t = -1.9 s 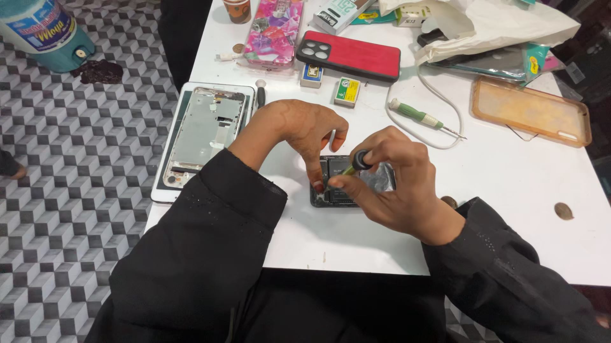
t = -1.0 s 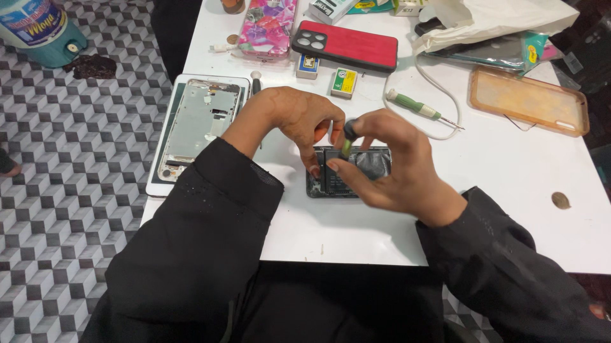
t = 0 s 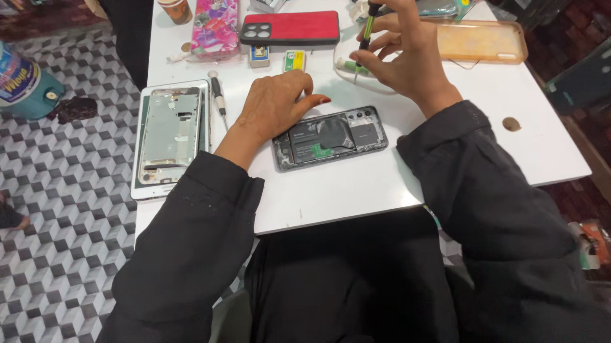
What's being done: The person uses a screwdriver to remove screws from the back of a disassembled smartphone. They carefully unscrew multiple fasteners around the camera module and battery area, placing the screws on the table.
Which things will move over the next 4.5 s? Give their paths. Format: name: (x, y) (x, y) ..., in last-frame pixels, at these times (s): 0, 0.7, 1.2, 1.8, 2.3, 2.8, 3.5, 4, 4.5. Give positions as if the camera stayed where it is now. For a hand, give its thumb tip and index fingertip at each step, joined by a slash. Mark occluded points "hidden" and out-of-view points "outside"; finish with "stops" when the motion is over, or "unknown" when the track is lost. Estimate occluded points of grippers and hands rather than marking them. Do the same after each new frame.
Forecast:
black and green precision screwdriver: (365, 40) (417, 54) (415, 60) (401, 79) (406, 85) (401, 86) (397, 88) (391, 86) (403, 90)
left hand: (328, 101)/(306, 94) (306, 62)/(291, 7) (317, 55)/outside (357, 135)/(333, 88) (357, 148)/(362, 130) (368, 164)/(369, 138) (358, 165)/(370, 136) (351, 167)/(368, 141) (349, 168)/(367, 142)
right hand: (353, 54)/(376, 3) (399, 81)/(452, 16) (392, 87)/(446, 18) (388, 106)/(428, 29) (398, 95)/(434, 48) (390, 100)/(429, 50) (384, 105)/(417, 57) (391, 96)/(412, 47) (400, 101)/(431, 60)

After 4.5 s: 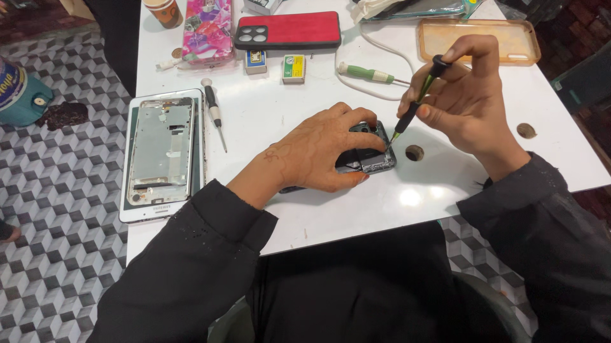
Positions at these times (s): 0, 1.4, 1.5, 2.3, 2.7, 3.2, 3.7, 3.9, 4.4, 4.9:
black and green precision screwdriver: (418, 101) (417, 95) (417, 95) (402, 89) (398, 91) (394, 95) (399, 78) (418, 40) (368, 44) (364, 69)
left hand: (360, 181)/(379, 154) (373, 155)/(382, 143) (379, 162)/(383, 147) (328, 117)/(330, 115) (286, 101)/(281, 101) (255, 112)/(258, 110) (253, 113)/(255, 108) (250, 111)/(255, 110) (250, 117)/(254, 114) (258, 113)/(253, 112)
right hand: (415, 112)/(449, 69) (410, 113)/(444, 60) (410, 113)/(445, 59) (391, 109)/(430, 53) (386, 108)/(429, 59) (383, 108)/(421, 70) (399, 90)/(442, 50) (427, 34)/outside (365, 79)/outside (365, 106)/(363, 19)

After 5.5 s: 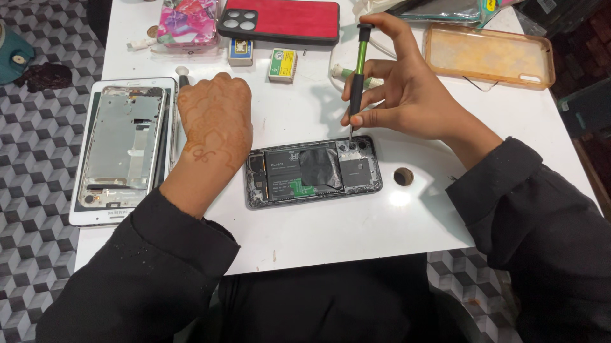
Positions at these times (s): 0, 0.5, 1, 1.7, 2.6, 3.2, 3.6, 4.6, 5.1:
black and green precision screwdriver: (358, 80) (355, 80) (353, 82) (352, 106) (351, 101) (349, 95) (350, 92) (362, 94) (365, 93)
left hand: (229, 112)/(233, 109) (228, 112)/(232, 109) (228, 115)/(233, 111) (311, 134)/(324, 133) (334, 166)/(338, 139) (338, 168)/(332, 142) (337, 173)/(337, 138) (323, 137)/(336, 133) (331, 149)/(339, 134)
right hand: (355, 122)/(361, 21) (348, 121)/(364, 20) (342, 125)/(367, 32) (343, 129)/(359, 72) (347, 124)/(364, 66) (355, 120)/(364, 54) (348, 117)/(364, 53) (360, 107)/(383, 66) (364, 105)/(388, 62)

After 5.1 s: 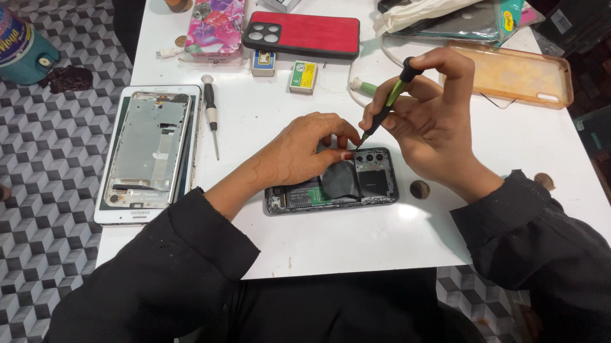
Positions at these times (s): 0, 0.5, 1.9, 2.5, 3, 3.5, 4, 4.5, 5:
black and green precision screwdriver: (387, 105) (385, 105) (374, 92) (307, 105) (288, 111) (283, 118) (268, 144) (267, 141) (264, 145)
left hand: (347, 158)/(356, 144) (348, 156)/(357, 146) (250, 109)/(247, 102) (265, 167)/(231, 151) (264, 168)/(233, 153) (267, 168)/(238, 153) (262, 164)/(236, 155) (267, 170)/(234, 156) (267, 170)/(236, 155)
right hand: (384, 116)/(413, 76) (379, 117)/(412, 78) (376, 104)/(391, 60) (296, 134)/(323, 60) (273, 154)/(299, 57) (275, 160)/(289, 69) (270, 172)/(259, 112) (276, 156)/(262, 111) (269, 162)/(265, 118)

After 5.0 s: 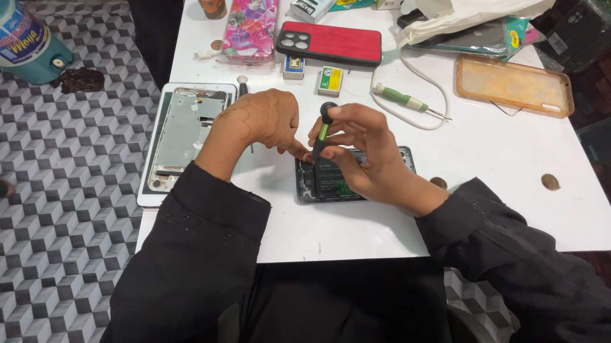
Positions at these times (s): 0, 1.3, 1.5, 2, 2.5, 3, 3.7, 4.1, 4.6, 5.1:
black and green precision screwdriver: (321, 136) (324, 136) (325, 134) (327, 130) (330, 131) (333, 130) (333, 128) (338, 125) (342, 121) (342, 120)
left hand: (304, 164)/(275, 150) (298, 171)/(306, 160) (295, 157)/(302, 149) (294, 163)/(300, 149) (300, 171)/(308, 158) (301, 177)/(306, 161) (297, 159)/(304, 154) (296, 164)/(300, 153) (306, 155)/(302, 147) (306, 149)/(301, 145)
right hand: (320, 153)/(330, 111) (320, 155)/(338, 101) (328, 147)/(338, 102) (332, 143)/(343, 93) (334, 144)/(347, 97) (339, 142)/(354, 94) (338, 140)/(354, 96) (344, 133)/(366, 96) stops

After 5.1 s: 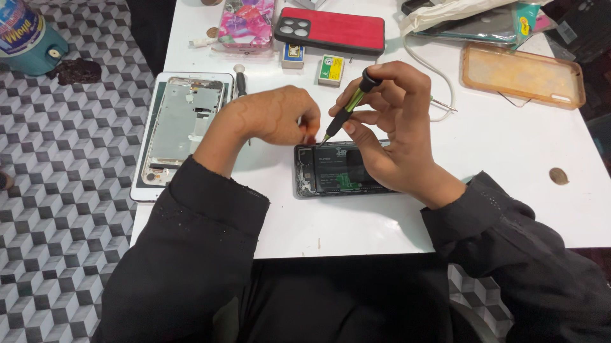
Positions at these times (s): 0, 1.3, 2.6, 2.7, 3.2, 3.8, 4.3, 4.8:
black and green precision screwdriver: (346, 111) (316, 140) (308, 156) (307, 160) (305, 157) (311, 149) (318, 153) (320, 152)
left hand: (308, 141)/(302, 137) (295, 112)/(285, 108) (293, 187)/(296, 168) (291, 184)/(301, 169) (291, 185)/(302, 168) (292, 185)/(294, 167) (292, 183)/(299, 174) (288, 184)/(298, 170)
right hand: (351, 122)/(373, 79) (317, 160)/(326, 109) (314, 176)/(312, 135) (307, 186)/(311, 142) (300, 186)/(306, 135) (307, 169)/(317, 120) (317, 164)/(337, 130) (317, 163)/(339, 131)

